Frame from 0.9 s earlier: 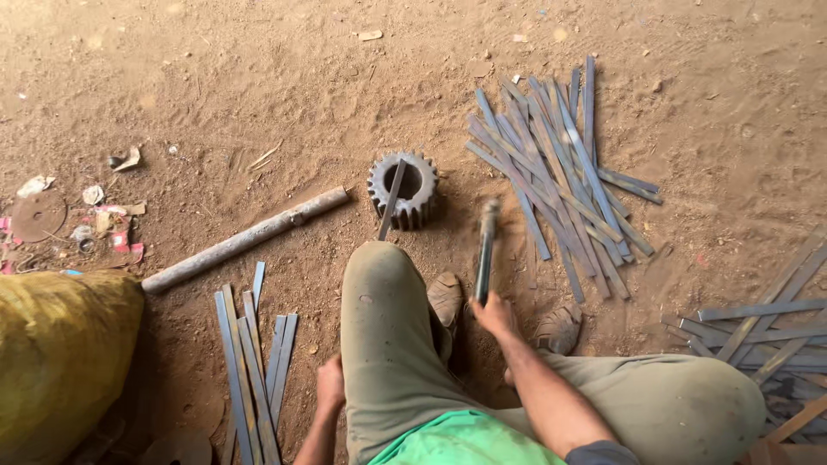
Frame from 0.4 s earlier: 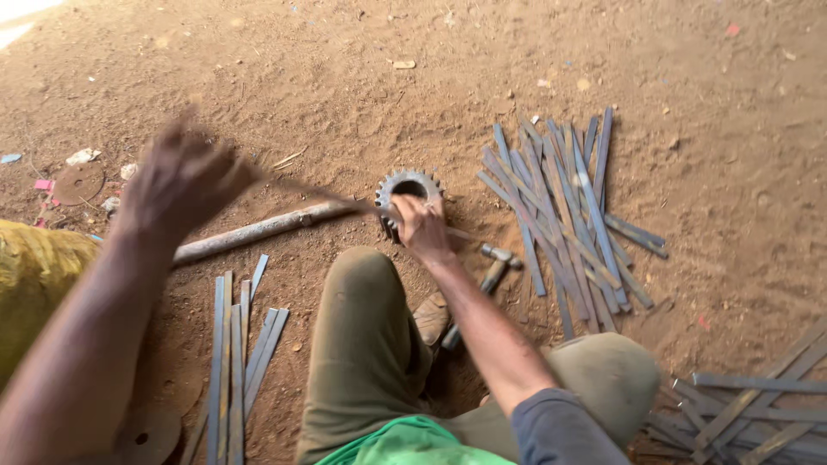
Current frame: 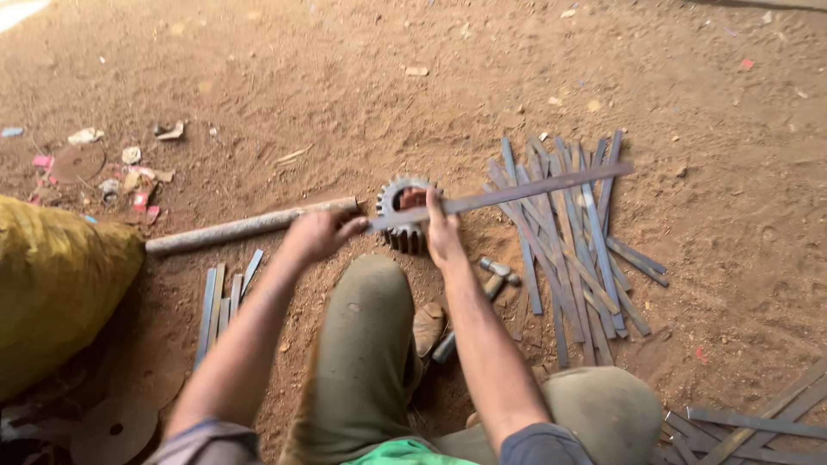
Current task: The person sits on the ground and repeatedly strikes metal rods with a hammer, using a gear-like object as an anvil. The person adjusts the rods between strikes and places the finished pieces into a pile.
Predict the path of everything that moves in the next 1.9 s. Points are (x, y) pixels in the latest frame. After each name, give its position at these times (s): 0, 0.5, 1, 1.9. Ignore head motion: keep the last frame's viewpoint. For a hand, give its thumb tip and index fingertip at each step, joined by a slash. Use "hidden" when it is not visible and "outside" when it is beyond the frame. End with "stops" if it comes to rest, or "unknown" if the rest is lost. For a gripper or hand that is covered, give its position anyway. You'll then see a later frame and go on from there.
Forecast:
ball-peen hammer: (476, 307) (483, 292) (483, 303) (482, 301)
flat metal strip: (498, 196) (402, 215) (431, 171) (522, 166)
left hand: (371, 228)/(358, 228) (377, 285)/(369, 295) (425, 183)/(437, 189) (470, 235)/(480, 228)
right hand: (426, 201)/(409, 204) (460, 320)/(481, 312) (443, 325)/(466, 334) (456, 311)/(457, 323)

